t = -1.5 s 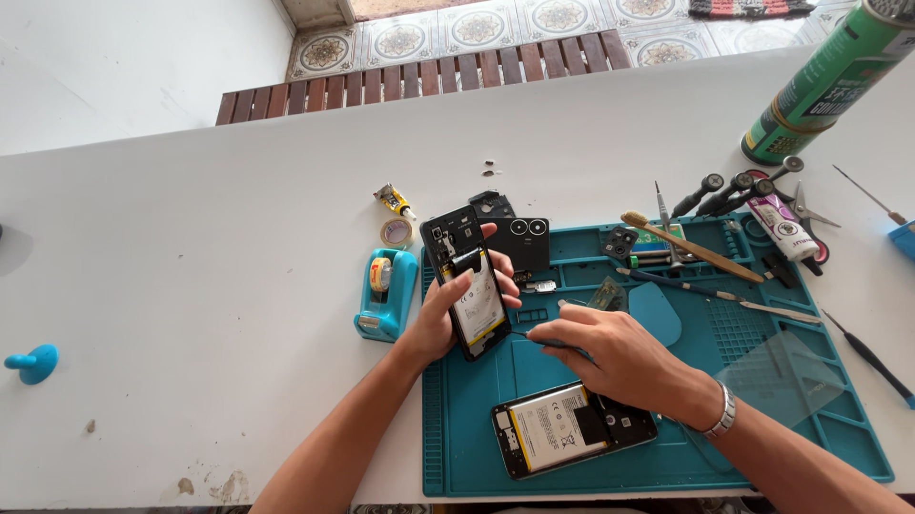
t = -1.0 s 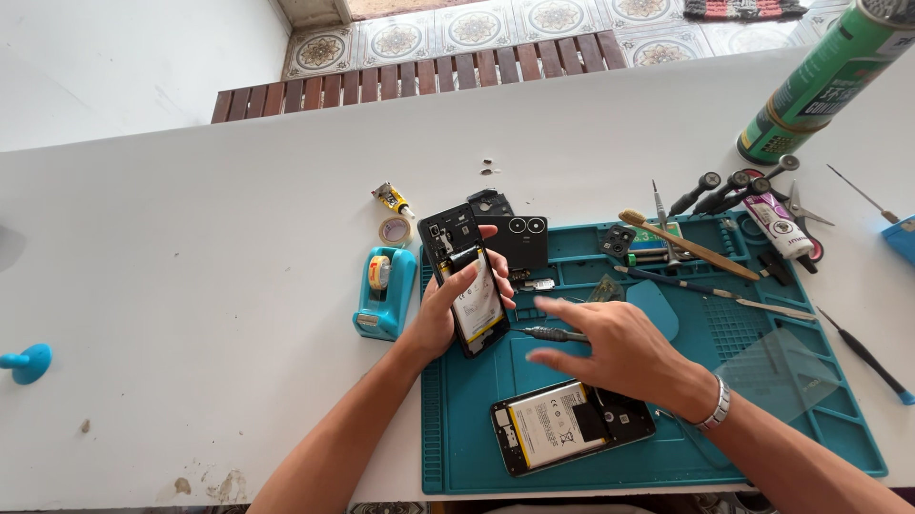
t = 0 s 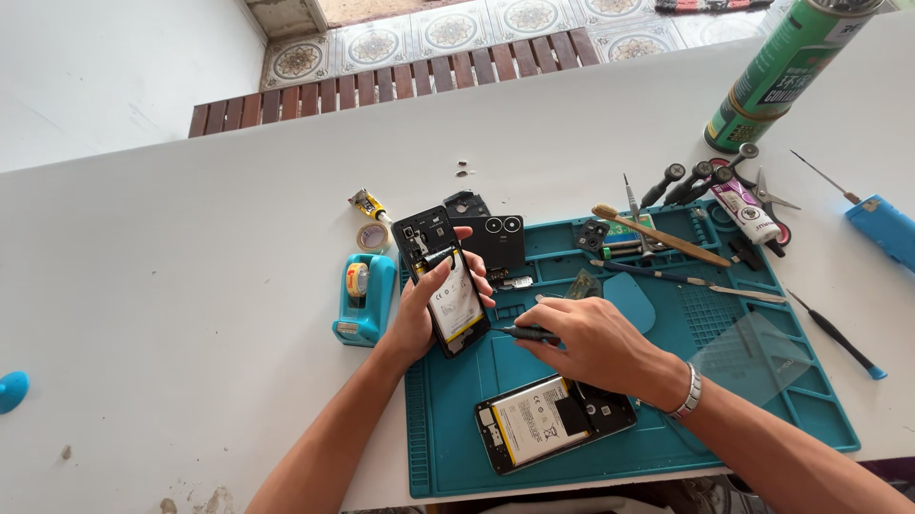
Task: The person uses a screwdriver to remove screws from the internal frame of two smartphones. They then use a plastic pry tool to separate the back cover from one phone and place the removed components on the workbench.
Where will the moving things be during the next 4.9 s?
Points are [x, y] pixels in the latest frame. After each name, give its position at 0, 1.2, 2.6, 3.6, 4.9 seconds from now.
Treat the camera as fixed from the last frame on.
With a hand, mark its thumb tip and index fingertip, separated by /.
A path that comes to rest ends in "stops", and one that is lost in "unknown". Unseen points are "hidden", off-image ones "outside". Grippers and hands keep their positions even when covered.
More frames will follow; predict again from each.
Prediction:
open black smartphone with exposed battery: [442, 281] [408, 283] [394, 282] [396, 278] [381, 276]
dark precision screwdriver with metal collar: [535, 334] [592, 308] [569, 332] [563, 289] [561, 307]
left hand: [445, 261]/[469, 228] [392, 266]/[427, 224] [385, 267]/[399, 228] [392, 262]/[406, 227] [301, 266]/[383, 217]
right hand: [517, 349]/[521, 331] [571, 325]/[580, 309] [569, 371]/[610, 346] [591, 311]/[605, 303] [560, 323]/[590, 317]

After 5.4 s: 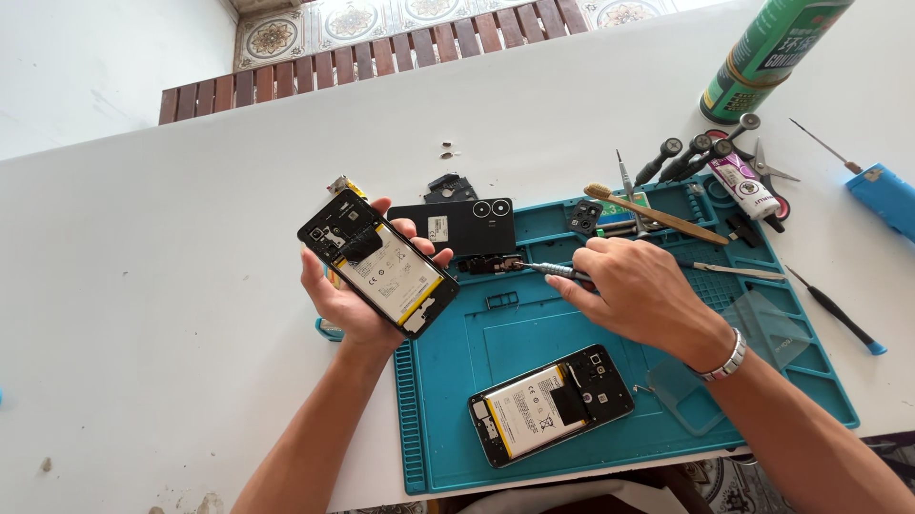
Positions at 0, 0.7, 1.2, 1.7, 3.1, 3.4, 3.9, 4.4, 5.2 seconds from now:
open black smartphone with exposed battery: [377, 264] [370, 261] [365, 260] [374, 263] [410, 292] [414, 290] stops
dark precision screwdriver with metal collar: [562, 271] [579, 250] [571, 265] [573, 270] [595, 254] [588, 260] [642, 197] [546, 279] [681, 221]
blue plastic pry card: hidden hidden hidden hidden [623, 318] [622, 319] [603, 229] [550, 279] [549, 274]
small clear plastic pick: [597, 282] [597, 282] [597, 282] [597, 282] [597, 282] [597, 282] [597, 282] [605, 261] [626, 210]
small black and silver phone component: [508, 266] [519, 240] [521, 253] [525, 258] [525, 258] [525, 258] [525, 258] hidden hidden
left hand: [302, 253]/[382, 203] [296, 252]/[373, 201] [288, 251]/[368, 202] [300, 251]/[379, 202] [354, 269]/[439, 234] [358, 267]/[442, 233] [366, 263]/[444, 230] stops
right hand: [553, 284]/[599, 289] [568, 260]/[605, 271] [577, 287]/[546, 236] [573, 287]/[547, 225] [622, 356]/[616, 255] [614, 349]/[615, 264] [615, 230]/[645, 216] [582, 315]/[566, 280] [629, 208]/[643, 209]

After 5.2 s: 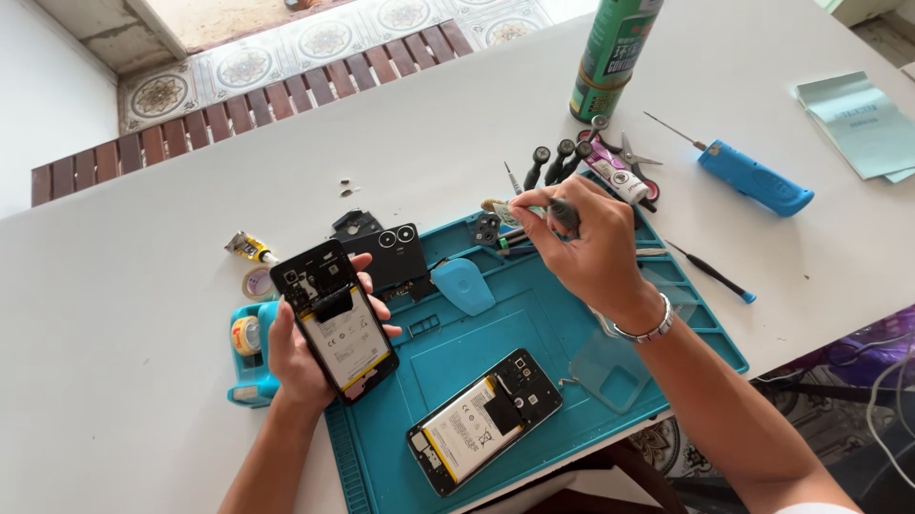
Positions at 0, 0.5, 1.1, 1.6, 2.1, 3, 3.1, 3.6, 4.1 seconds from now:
open black smartphone with exposed battery: [335, 321] [338, 314] [318, 309] [307, 303] [383, 341] [416, 365] stops
open smartphone with pale green rim: [485, 423] [485, 423] [485, 423] [485, 423] [485, 423] [485, 423] [494, 416] [497, 421] [397, 349]
dark precision screwdriver with metal collar: [562, 213] [481, 255] [479, 297] [466, 300] [483, 284] [497, 252] [495, 255] [487, 263] [473, 264]
small clear plastic pick: [508, 213] [461, 272] stops
left hand: [281, 304]/[360, 258] [291, 292]/[367, 250] [241, 296]/[344, 232] [214, 295]/[316, 227] [389, 292]/[401, 300] [504, 415]/[465, 354] [515, 437]/[472, 367] [514, 451]/[470, 387] [400, 327]/[417, 317]
right hand: [517, 210]/[529, 209] [481, 280]/[484, 260] [455, 322]/[501, 312] [454, 331]/[495, 312] [465, 304]/[501, 289] [484, 269]/[511, 260] [482, 272]/[508, 262] [473, 280]/[500, 269] [456, 279]/[481, 272]

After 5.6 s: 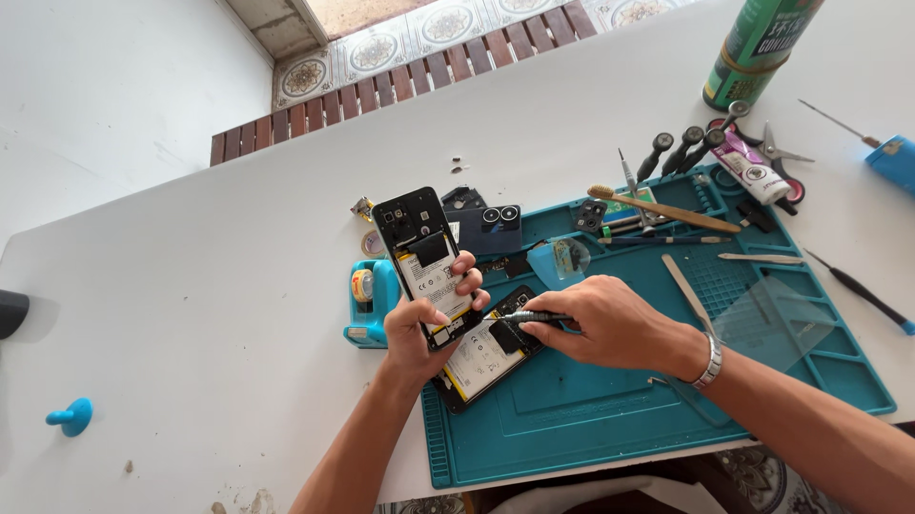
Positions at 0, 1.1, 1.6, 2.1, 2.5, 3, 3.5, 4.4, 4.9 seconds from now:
open smartphone with pale green rim: [427, 268] [446, 303] [438, 291] [457, 320] [495, 329] [505, 328] [500, 316] [488, 303] [489, 328]
dark precision screwdriver with metal collar: [533, 317] [526, 341] [524, 335] [570, 339] [581, 378] [593, 383] [584, 376] [588, 372] [594, 370]
left hand: [437, 319]/[449, 263] [453, 337]/[466, 295] [441, 322]/[460, 281] [469, 356]/[488, 304] [512, 373]/[534, 325] [518, 375]/[549, 321] [512, 353]/[539, 301] [517, 337]/[530, 299] [520, 348]/[528, 322]
right hand: [529, 333]/[526, 316] [520, 353]/[547, 343] [521, 356]/[526, 319] [545, 352]/[544, 311] [571, 392]/[584, 358] [578, 395]/[593, 347] [575, 384]/[585, 367] [572, 373]/[591, 335] [574, 382]/[590, 352]

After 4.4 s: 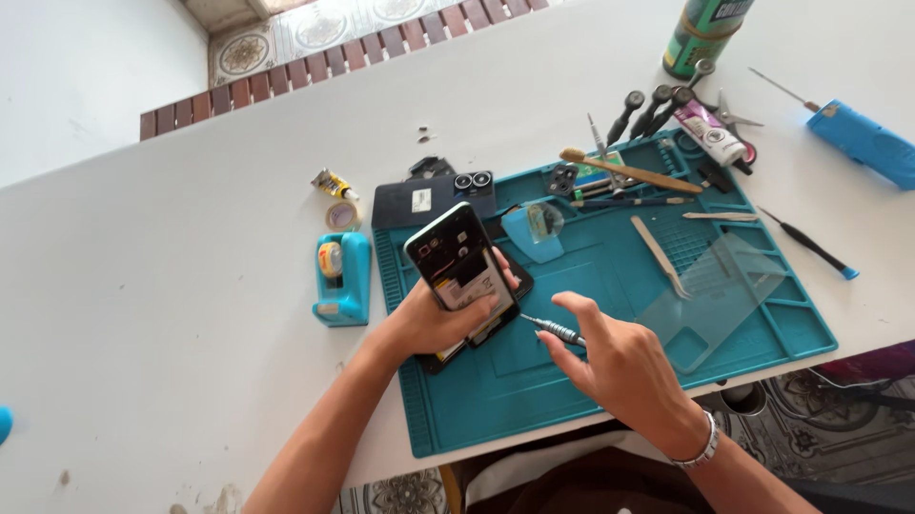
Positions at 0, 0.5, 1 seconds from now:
open smartphone with pale green rim: [462, 271] [463, 296] [456, 294]
left hand: [490, 304]/[502, 266] [495, 314]/[501, 288] [491, 309]/[494, 288]
right hand: [545, 335]/[561, 298] [546, 345]/[560, 315] [563, 346]/[566, 334]

